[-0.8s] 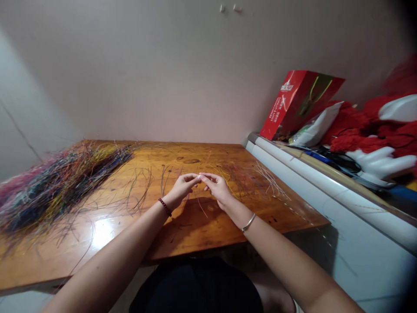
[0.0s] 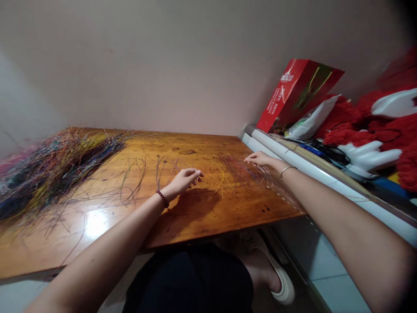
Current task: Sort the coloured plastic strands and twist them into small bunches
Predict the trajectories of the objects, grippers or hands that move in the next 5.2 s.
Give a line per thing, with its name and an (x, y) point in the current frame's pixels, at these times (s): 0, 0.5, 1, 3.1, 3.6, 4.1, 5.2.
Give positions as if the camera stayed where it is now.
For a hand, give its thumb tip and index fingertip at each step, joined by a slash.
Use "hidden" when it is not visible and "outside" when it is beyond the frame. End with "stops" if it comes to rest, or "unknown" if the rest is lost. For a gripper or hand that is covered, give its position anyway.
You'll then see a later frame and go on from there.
thick bunch of multicoloured plastic strands: (16, 162) (16, 162) (16, 162) (16, 162) (27, 162) outside hidden
left hand: (202, 173)/(203, 179) (201, 172)/(202, 180) (200, 186)/(202, 183) (3, 158)/outside (16, 175)/(3, 180) outside unknown
right hand: (244, 161)/(247, 165) (241, 154)/(242, 155) (208, 157)/(210, 153) (196, 163)/(199, 170) stops

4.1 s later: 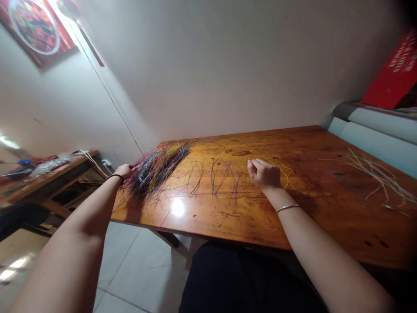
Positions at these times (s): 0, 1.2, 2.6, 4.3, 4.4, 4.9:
thick bunch of multicoloured plastic strands: (130, 172) hidden (126, 175) (80, 137) (70, 132) (18, 95)

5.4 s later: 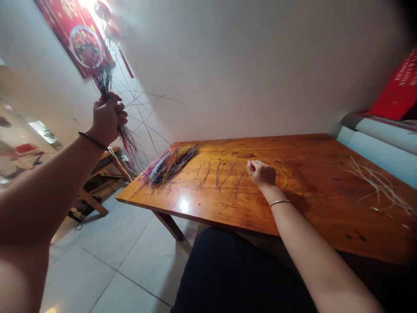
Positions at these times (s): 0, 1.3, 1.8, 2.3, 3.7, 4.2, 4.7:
thick bunch of multicoloured plastic strands: (109, 104) (197, 103) (112, 115) (156, 152) hidden (158, 160) (159, 165)
left hand: (117, 93)/(116, 100) (203, 92)/(202, 94) (129, 105)/(120, 108) (162, 154)/(161, 152) unknown
right hand: (249, 163)/(252, 170) (244, 162)/(240, 165) (248, 158)/(245, 161) (251, 155)/(253, 162) stops

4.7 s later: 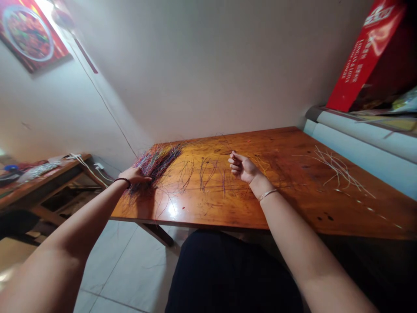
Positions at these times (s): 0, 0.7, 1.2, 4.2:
small bunch of purple and red plastic strands: hidden (124, 157) (113, 149) (155, 153)
left hand: (150, 177)/(142, 174) (128, 157)/(125, 158) (120, 146)/(120, 147) (158, 154)/(163, 154)
right hand: (233, 152)/(234, 158) (233, 152)/(235, 157) (233, 152)/(235, 157) (210, 162)/(209, 165)

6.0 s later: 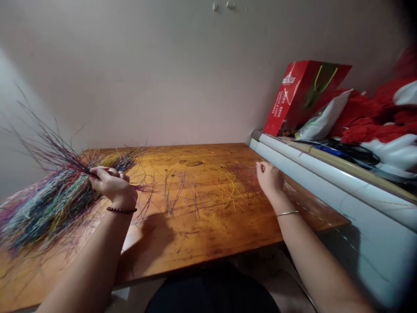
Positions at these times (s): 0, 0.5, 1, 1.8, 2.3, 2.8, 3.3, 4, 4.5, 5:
small bunch of purple and red plastic strands: (90, 171) (90, 171) (98, 169) (124, 174) (123, 174) (128, 174) (128, 173) (139, 178) (161, 186) (163, 186)
thin red plastic strand: (257, 167) (257, 177) (238, 175) hidden hidden hidden hidden hidden hidden hidden
thin red plastic strand: hidden hidden hidden (179, 176) (255, 172) (249, 179) (244, 179) hidden hidden hidden
left hand: (95, 167)/(104, 172) (88, 166)/(103, 171) (97, 159)/(106, 170) (124, 162)/(126, 171) (121, 163)/(122, 174) (126, 163)/(127, 173) (128, 164)/(127, 173) (140, 164)/(140, 171) (164, 172)/(162, 178) (166, 174)/(163, 180)
right hand: (258, 163)/(257, 167) (257, 175)/(259, 179) (239, 166)/(240, 166) (179, 172)/(179, 174) (253, 169)/(254, 171) (245, 179)/(253, 182) (245, 178)/(247, 180) (171, 186)/(170, 182) (173, 191)/(171, 182) (181, 178)/(184, 182)

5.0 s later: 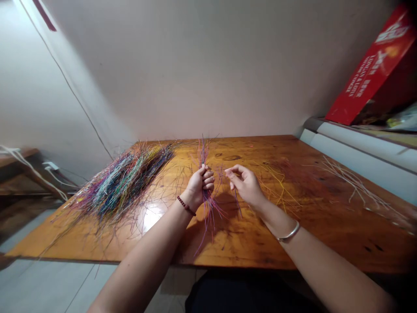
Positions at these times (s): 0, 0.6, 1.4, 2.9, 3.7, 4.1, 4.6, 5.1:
small bunch of purple and red plastic strands: (205, 177) (193, 170) (194, 170) (189, 166) (191, 168) (186, 167) (180, 167) (178, 166)
thin red plastic strand: (225, 173) (334, 163) (316, 177) (308, 176) hidden hidden hidden hidden
thin purple plastic strand: hidden hidden hidden hidden (205, 198) (204, 198) (205, 207) (218, 226)
left hand: (207, 165)/(205, 171) (194, 160)/(192, 166) (195, 160)/(195, 167) (191, 157)/(189, 163) (192, 157)/(192, 164) (186, 156)/(187, 163) (181, 154)/(182, 163) (178, 155)/(179, 163)
right hand: (227, 171)/(228, 174) (333, 163)/(333, 163) (316, 175)/(319, 178) (226, 178)/(228, 186) (210, 207)/(214, 213) (208, 207)/(212, 217) (213, 218)/(214, 222) (221, 230)/(222, 234)

